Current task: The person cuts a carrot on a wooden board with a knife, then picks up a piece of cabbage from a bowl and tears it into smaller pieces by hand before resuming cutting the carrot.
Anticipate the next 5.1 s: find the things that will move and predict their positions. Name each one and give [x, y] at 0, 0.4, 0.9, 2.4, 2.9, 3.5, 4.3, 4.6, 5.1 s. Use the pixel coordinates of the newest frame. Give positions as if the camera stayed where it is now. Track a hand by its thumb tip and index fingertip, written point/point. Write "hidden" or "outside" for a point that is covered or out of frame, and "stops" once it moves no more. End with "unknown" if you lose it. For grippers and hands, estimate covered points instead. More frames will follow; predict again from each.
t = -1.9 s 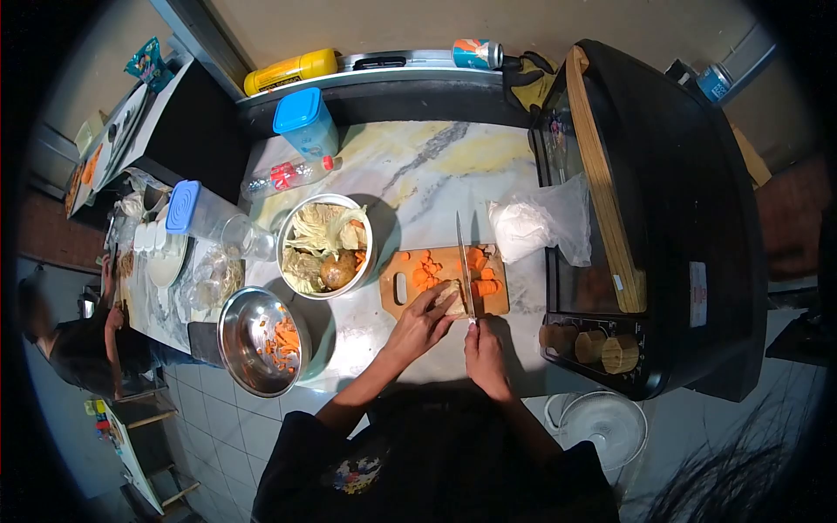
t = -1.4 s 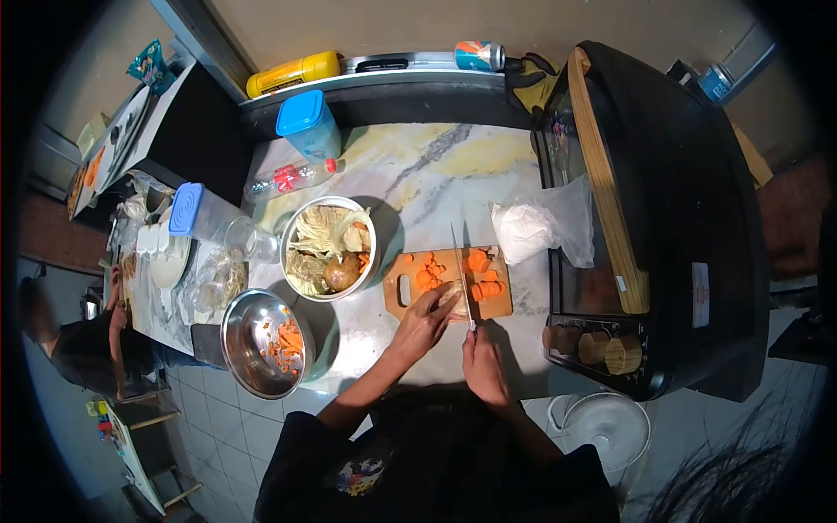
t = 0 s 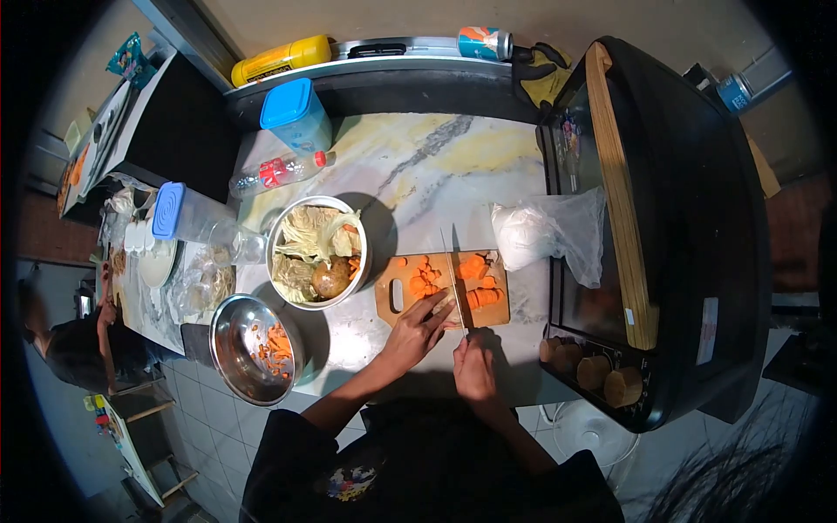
long kitchen knife: [456, 295] [455, 290] [458, 299] [459, 302] [460, 303] [457, 303] [455, 286] [458, 278] [483, 274]
right hand: [459, 343]/[467, 342] [458, 332]/[466, 333] [460, 343]/[465, 344] [456, 342]/[465, 343] [459, 340]/[468, 347] [460, 336]/[472, 337] [462, 312]/[466, 320] [469, 306]/[469, 317] [493, 303]/[481, 326]

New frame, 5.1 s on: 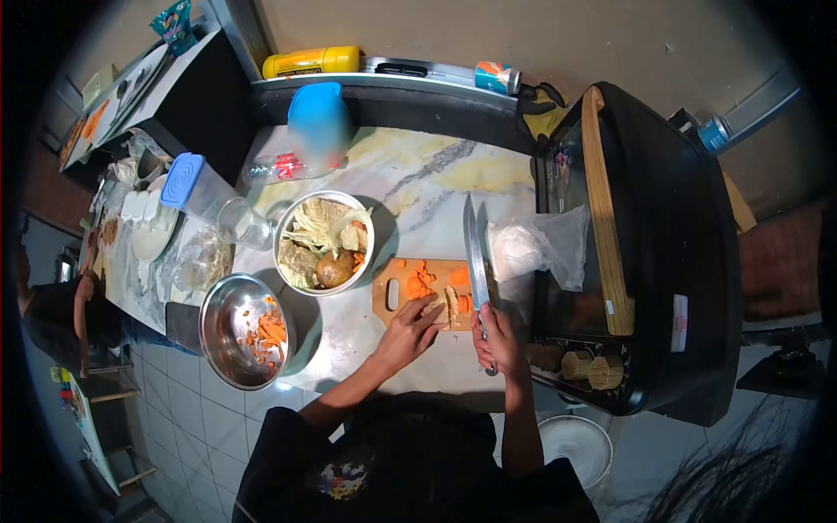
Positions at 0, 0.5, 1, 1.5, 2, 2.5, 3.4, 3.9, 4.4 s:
long kitchen knife: [477, 278] [453, 305] [448, 306] [448, 303] [446, 304] [441, 306] [444, 306] [443, 297] [444, 298]
right hand: [485, 305]/[472, 327] [456, 343]/[459, 347] [448, 342]/[454, 343] [447, 342]/[454, 342] [445, 342]/[455, 348] [441, 344]/[453, 350] [445, 344]/[454, 350] [443, 332]/[454, 335] [446, 335]/[457, 338]

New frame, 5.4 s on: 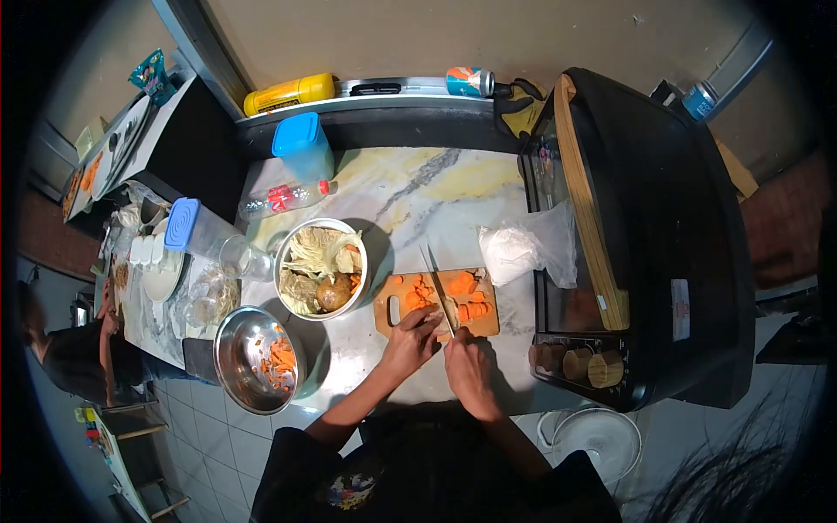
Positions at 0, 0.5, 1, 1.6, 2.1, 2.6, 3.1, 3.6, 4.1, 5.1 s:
right hand: [449, 342]/[459, 338] [451, 341]/[458, 343] [449, 342]/[457, 341] [450, 347]/[458, 345] [445, 351]/[454, 348] [444, 350]/[455, 352] [444, 349]/[454, 353] [444, 339]/[456, 342] [445, 345]/[454, 349] [449, 349]/[456, 356]

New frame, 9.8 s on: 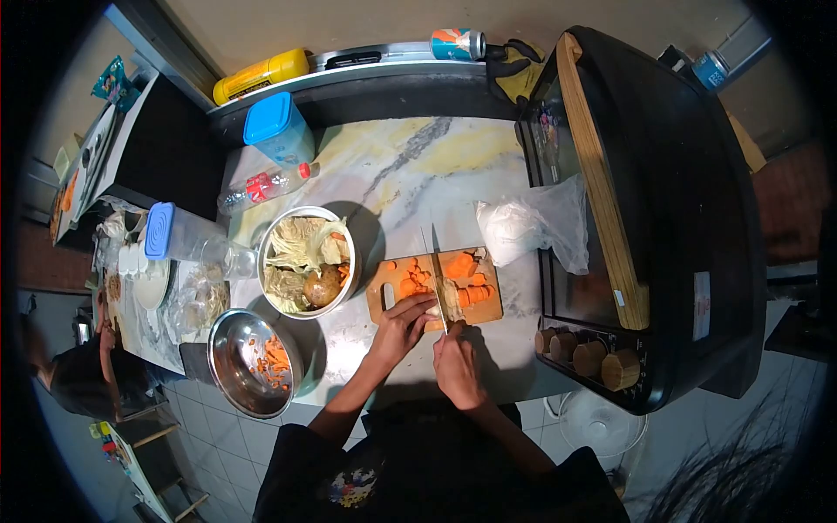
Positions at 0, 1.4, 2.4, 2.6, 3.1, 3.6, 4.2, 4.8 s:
long kitchen knife: [438, 298] [441, 298] [441, 295] [440, 296] [456, 290] [447, 297] stops
right hand: [440, 338]/[455, 328] [442, 340]/[454, 340] [441, 332]/[453, 333] [441, 329]/[453, 330] [456, 326]/[457, 327] [449, 334]/[454, 333] [438, 337]/[444, 333] [437, 335]/[444, 337]

